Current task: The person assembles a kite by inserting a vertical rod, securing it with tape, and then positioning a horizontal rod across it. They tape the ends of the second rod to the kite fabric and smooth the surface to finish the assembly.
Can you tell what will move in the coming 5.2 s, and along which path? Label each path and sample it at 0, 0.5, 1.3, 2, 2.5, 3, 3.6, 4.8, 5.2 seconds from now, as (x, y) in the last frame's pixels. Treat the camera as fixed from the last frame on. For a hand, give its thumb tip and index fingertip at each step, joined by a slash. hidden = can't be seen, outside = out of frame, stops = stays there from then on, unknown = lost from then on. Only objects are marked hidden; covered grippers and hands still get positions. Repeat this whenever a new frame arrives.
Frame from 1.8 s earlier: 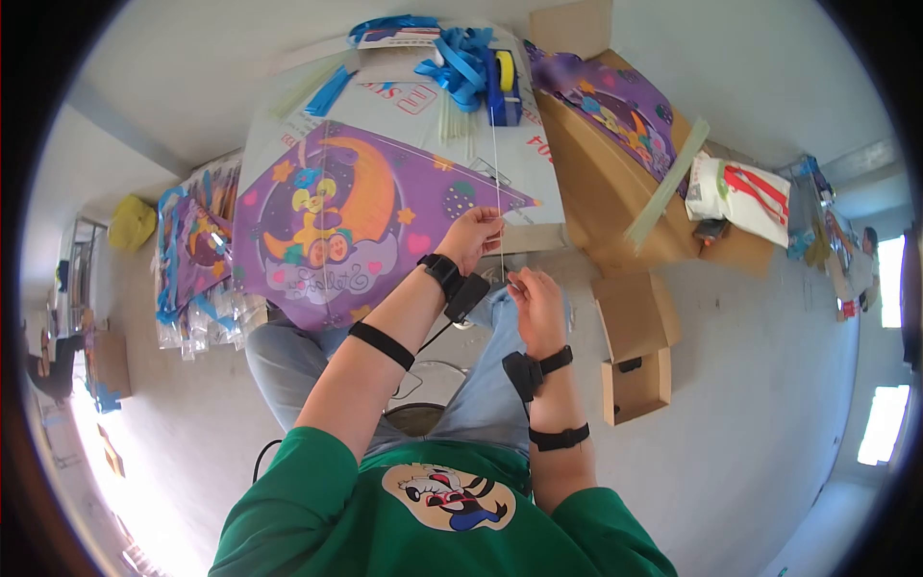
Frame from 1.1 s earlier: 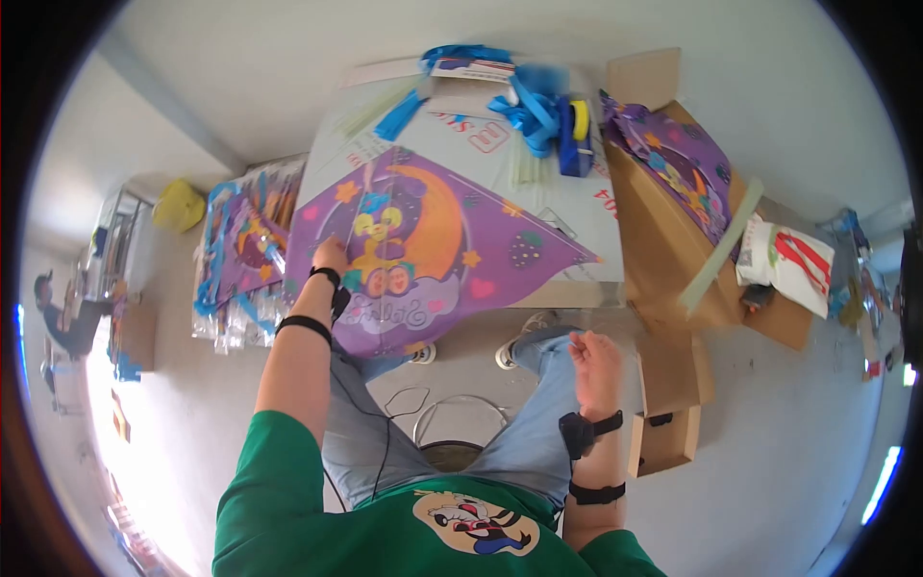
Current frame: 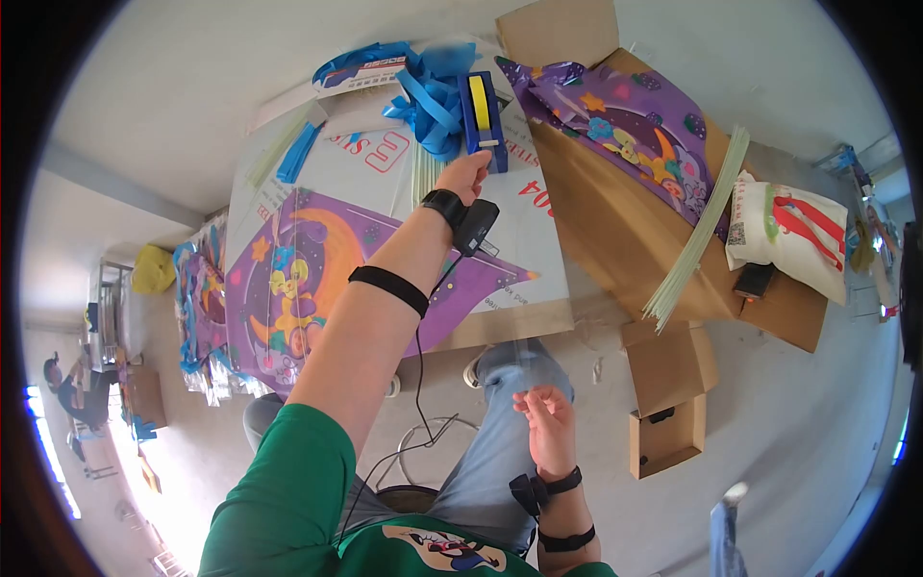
purple cartoon kite: (329, 281) (329, 281) (329, 281) (329, 281) (329, 281) (329, 281) (347, 295) stops
thin pale kite rod: hidden hidden hidden hidden (372, 254) (372, 254) (416, 234) (426, 237) (429, 239)
small piece of clear tape: hidden (488, 150) (237, 242) (202, 307) (263, 273) (298, 223) hidden hidden hidden
left hand: (488, 152)/(485, 159) (494, 151)/(491, 157) (242, 252)/(238, 249) (212, 325)/(212, 325) (253, 275)/(250, 275) (295, 224)/(294, 221) (326, 205)/(326, 206) (340, 202)/(337, 203) (339, 202)/(335, 203)
right hand: (532, 397)/(530, 396) (529, 395)/(527, 394) (495, 480)/(499, 480) (485, 462)/(489, 461) (521, 356)/(522, 347) (533, 292)/(535, 291) (533, 279)/(536, 279) (527, 276)/(536, 272) (527, 275)/(536, 270)

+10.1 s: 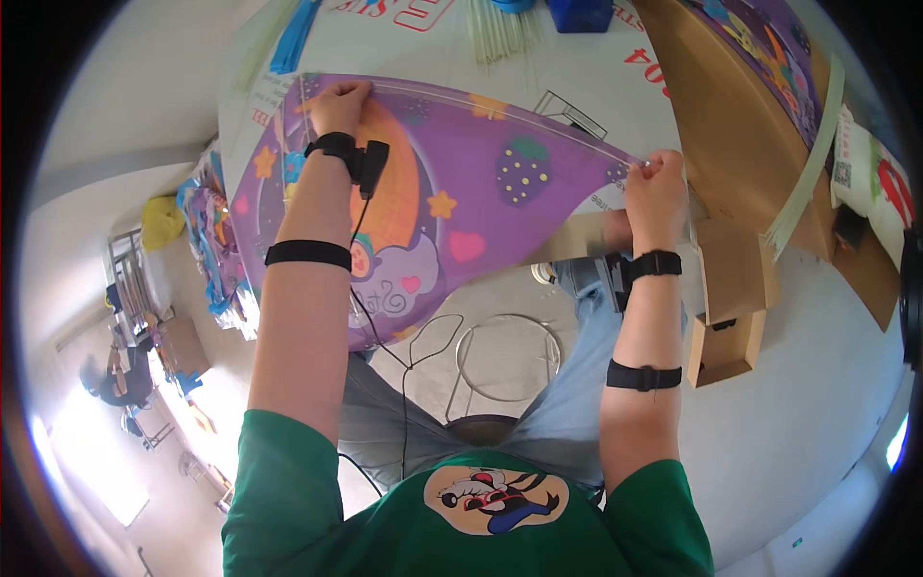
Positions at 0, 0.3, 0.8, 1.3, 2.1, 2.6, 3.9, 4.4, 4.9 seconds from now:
purple cartoon kite: (397, 188) (399, 188) (397, 188) (392, 190) (381, 192) (387, 197) (370, 209) (372, 192) (372, 192)
thin pale kite rod: (505, 111) (503, 112) (503, 112) (514, 116) (556, 129) (540, 129) (496, 116) (488, 116) (488, 116)
left hand: (368, 84)/(357, 87) (368, 83)/(360, 87) (363, 85)/(347, 85) (430, 120)/(412, 83) (533, 162)/(529, 112) (585, 191)/(585, 137) unknown
right hand: (638, 167)/(655, 160) (638, 169)/(655, 161) (642, 172)/(655, 166) (651, 168)/(661, 164) (656, 171)/(656, 168) (664, 171)/(664, 168) (663, 167)/(664, 169) (647, 94)/(648, 86) outside

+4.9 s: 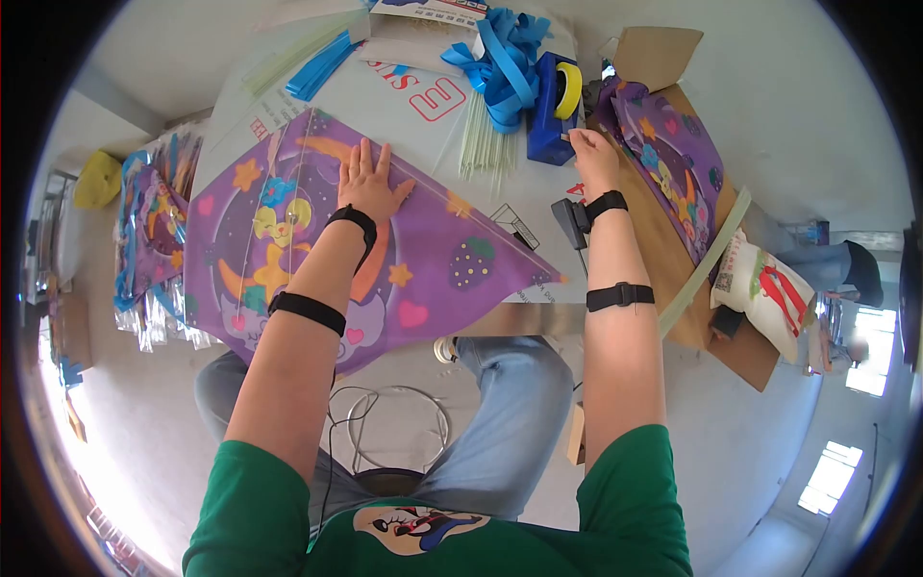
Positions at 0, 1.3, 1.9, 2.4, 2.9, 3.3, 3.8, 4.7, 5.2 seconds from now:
small piece of clear tape: (567, 133) (513, 221) (465, 212) stops
left hand: (409, 183)/(384, 145) (410, 180)/(395, 142) (478, 198)/(468, 200) (476, 209)/(465, 207) (471, 208)/(465, 203) (470, 209)/(467, 205) (467, 204)/(466, 198) (441, 219)/(472, 210) (447, 240)/(471, 218)
right hand: (571, 133)/(571, 132) (521, 226)/(518, 225) (478, 230)/(478, 223) (477, 225)/(487, 229) (477, 226)/(485, 229) (477, 226)/(484, 228) (477, 226)/(484, 228) (488, 231)/(488, 229) (505, 241)/(508, 237)

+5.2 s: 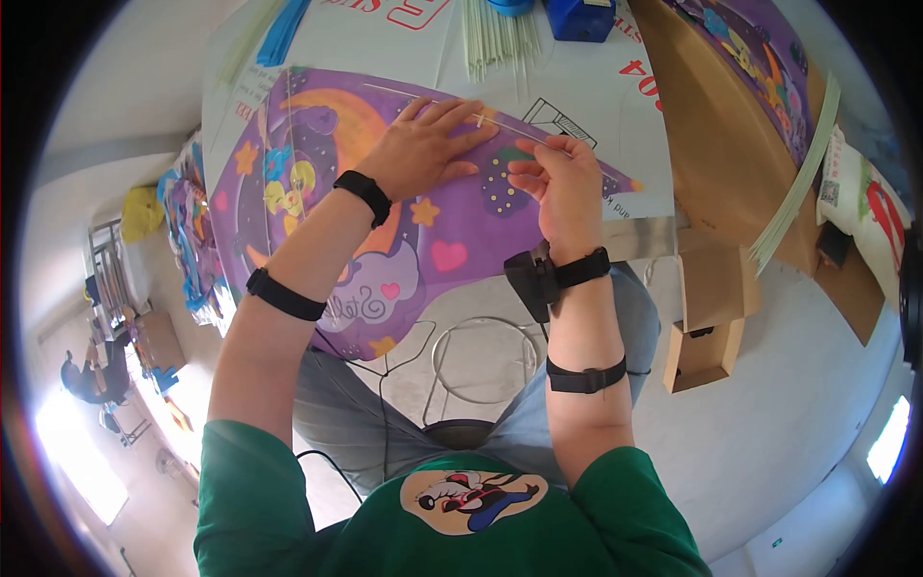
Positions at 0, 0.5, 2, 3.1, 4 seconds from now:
small piece of clear tape: hidden hidden (609, 53) (477, 119) (481, 120)
right hand: (539, 148)/(546, 141) (607, 89)/(613, 83) (607, 51)/(610, 57) (471, 138)/(469, 129) (474, 143)/(486, 129)

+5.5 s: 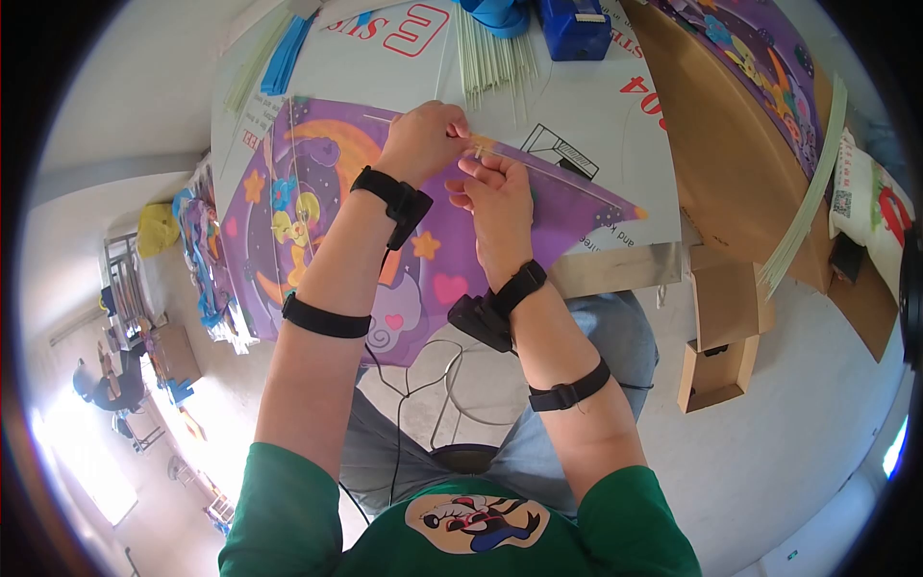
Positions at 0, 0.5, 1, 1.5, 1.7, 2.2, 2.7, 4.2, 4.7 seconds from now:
purple cartoon kite: (356, 224) (356, 224) (356, 224) (356, 224) (356, 224) (356, 224) (357, 234) (404, 213) (395, 230)
thin pale kite rod: (505, 154) (506, 154) (506, 156) (506, 156) (506, 156) (490, 156) (508, 148) (421, 129) (394, 140)
left hand: (462, 144)/(458, 134) (452, 153)/(460, 141) (454, 177)/(477, 143) (458, 192)/(474, 146) (455, 194)/(475, 147) (444, 204)/(443, 155) (285, 278)/(268, 277) (259, 256)/(258, 254) (253, 257)/(255, 249)
right hand: (471, 182)/(482, 163) (473, 181)/(482, 162) (475, 181)/(485, 162) (497, 184)/(505, 167) (527, 172)/(536, 155) (539, 169)/(550, 151) (570, 189)/(585, 171) (429, 196)/(416, 164) (404, 211)/(375, 173)

